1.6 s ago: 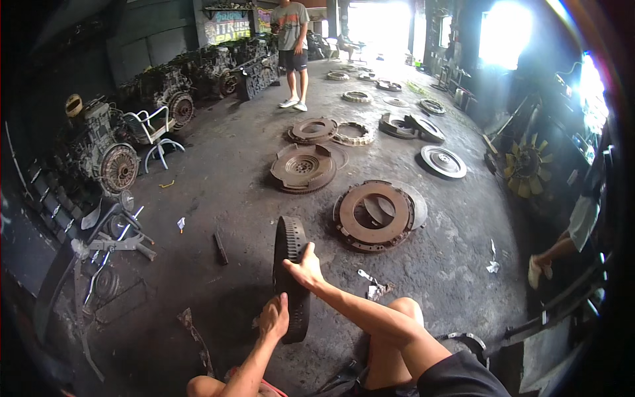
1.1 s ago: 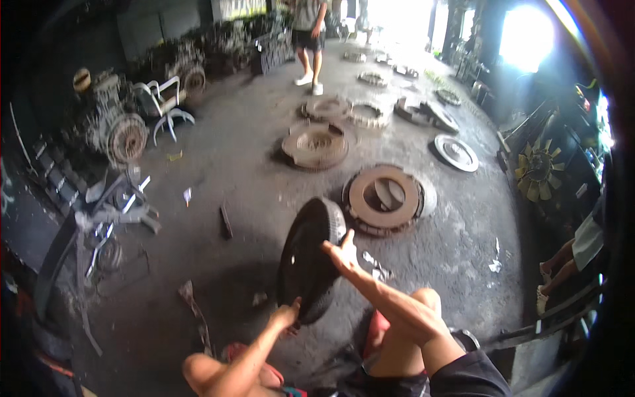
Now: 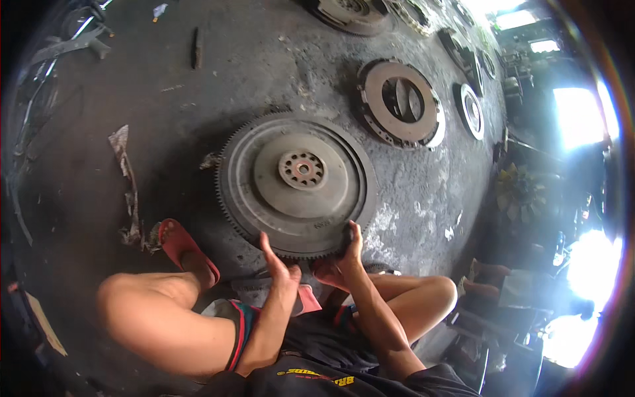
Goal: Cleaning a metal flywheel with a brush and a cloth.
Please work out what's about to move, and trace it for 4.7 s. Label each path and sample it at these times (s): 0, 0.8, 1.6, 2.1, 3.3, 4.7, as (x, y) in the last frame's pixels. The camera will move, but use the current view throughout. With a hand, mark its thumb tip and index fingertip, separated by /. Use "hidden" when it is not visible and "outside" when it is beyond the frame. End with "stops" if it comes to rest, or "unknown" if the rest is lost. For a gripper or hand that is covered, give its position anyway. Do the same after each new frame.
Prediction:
gray toothed metal flywheel: (299, 182) (281, 185) (275, 189) (274, 181) (261, 182) (261, 182)
dark long-handled wire brush: hidden hidden hidden hidden (299, 265) (261, 266)
left hand: (260, 234)/(276, 227) (228, 236)/(236, 237) (236, 255)/(252, 242) (239, 240)/(252, 227) (219, 250)/(238, 245) (198, 190)/(182, 176)
right hand: (353, 222)/(340, 220) (324, 234)/(303, 241) (302, 239)/(287, 240) (302, 234)/(284, 231) (282, 244)/(275, 245) (271, 270)/(265, 261)

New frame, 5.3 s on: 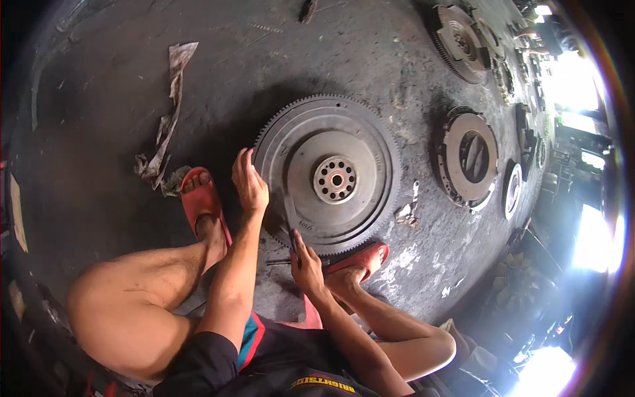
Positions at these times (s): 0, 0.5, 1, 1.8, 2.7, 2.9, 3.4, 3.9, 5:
dark long-handled wire brush: (295, 231) (289, 161) (295, 151) (306, 132) (387, 147) (401, 190) (394, 158) (366, 139) (386, 164)
left hand: (252, 167)/(249, 150) (251, 167)/(248, 152) (253, 167)/(249, 151) (244, 166)/(243, 153) stops
right hand: (293, 254)/(297, 230) (283, 191)/(300, 163) (288, 175)/(308, 150) (306, 161)/(308, 130) (390, 165)/(385, 147) (402, 207)/(402, 189) (388, 177)/(388, 157) (365, 156)/(363, 136) (382, 180)/(384, 161)

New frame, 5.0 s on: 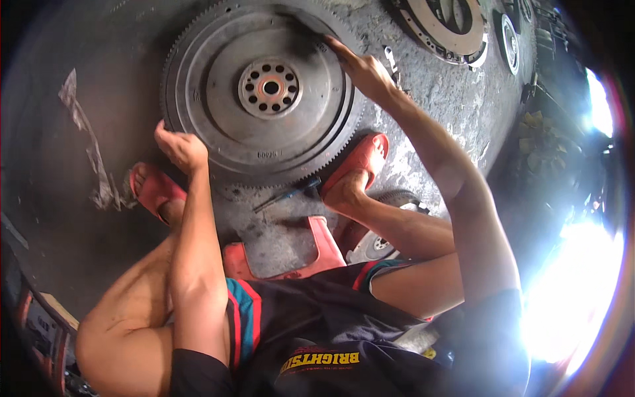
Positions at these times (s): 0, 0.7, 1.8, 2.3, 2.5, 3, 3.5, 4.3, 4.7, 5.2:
dark long-handled wire brush: (330, 42) (373, 136) (298, 22) (334, 116) (339, 66) (245, 82) (248, 111) (301, 47) (191, 44) (172, 68)
left hand: (175, 134)/(164, 120) (172, 127)/(165, 118) (169, 111)/(155, 104) (179, 112)/(158, 102) (184, 109)/(162, 99) (180, 114)/(159, 105) (183, 112)/(163, 102) (188, 109)/(167, 100) (187, 111)/(165, 105) (189, 113)/(166, 108)
right hand: (340, 63)/(329, 40) (351, 159)/(369, 141) (290, 41)/(307, 51) (332, 129)/(347, 105) (325, 88)/(340, 62) (264, 105)/(251, 77) (267, 129)/(252, 106) (305, 68)/(307, 36) (221, 58)/(194, 44) (202, 81)/(179, 60)

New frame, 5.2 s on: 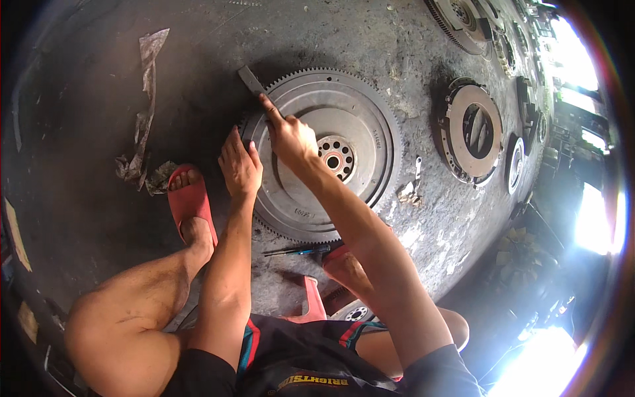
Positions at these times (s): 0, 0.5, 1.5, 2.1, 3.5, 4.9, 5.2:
dark long-handled wire brush: (262, 96) (332, 77) (332, 72) (386, 107) (289, 240) (271, 148) (268, 177)
left hand: (253, 142)/(236, 126) (257, 140)/(240, 124) (248, 139)/(231, 122) (247, 139)/(229, 123) (193, 114)/(191, 112) (186, 137)/(195, 130) (195, 142)/(200, 135)
right hand: (280, 123)/(273, 93) (322, 105)/(328, 81) (335, 100)/(343, 69) (371, 127)/(392, 107) (309, 247)/(311, 239) (258, 176)/(274, 177) (253, 198)/(273, 194)

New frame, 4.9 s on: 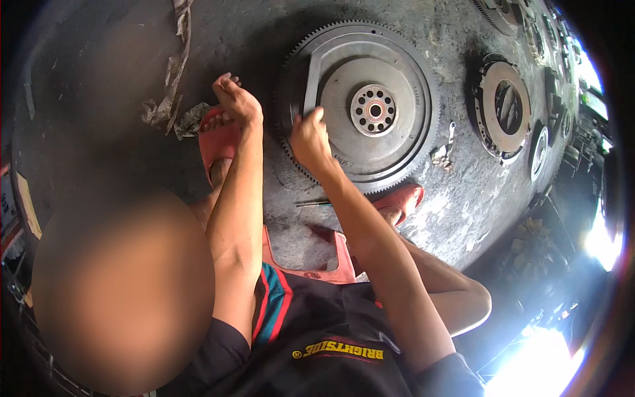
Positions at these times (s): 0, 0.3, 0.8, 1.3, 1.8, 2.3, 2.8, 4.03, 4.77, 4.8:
dark long-handled wire brush: (311, 94) (307, 123) (354, 55) (411, 70) (455, 176) (446, 194) stops
small dirty white rag: (443, 154) (443, 154) (443, 154) (443, 154) (443, 154) (445, 150) (432, 88) (368, 37) (422, 75) (422, 75)
left hand: (222, 79)/(231, 74) (231, 85)/(236, 80) (277, 84)/(266, 76) (280, 84)/(271, 78) (276, 78)/(267, 72) (267, 80)/(259, 76) (275, 84)/(267, 82) (281, 85)/(274, 85) (278, 83)/(270, 82) (277, 83)/(269, 82)
right hand: (296, 122)/(312, 125) (289, 144)/(310, 142) (337, 59)/(348, 70) (420, 68)/(412, 80) (446, 184)/(449, 192) (432, 157)/(447, 153) (432, 95)/(437, 92) (352, 43)/(355, 42) (422, 92)/(428, 94) (419, 92)/(426, 92)

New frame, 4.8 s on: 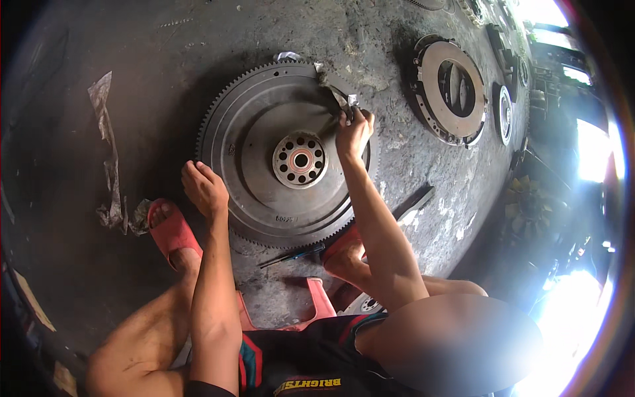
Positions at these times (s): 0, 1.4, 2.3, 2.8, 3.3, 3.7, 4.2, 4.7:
small dirty white rag: (342, 98) (226, 107) (221, 110) (282, 86) (265, 122) (290, 109) (297, 91) (245, 89)
right hand: (349, 114)/(356, 111) (230, 129)/(223, 118) (229, 116)/(234, 106) (335, 86)/(341, 86) (364, 120)/(370, 124) (348, 115)/(357, 109) (330, 103)/(340, 88) (242, 118)/(252, 93)

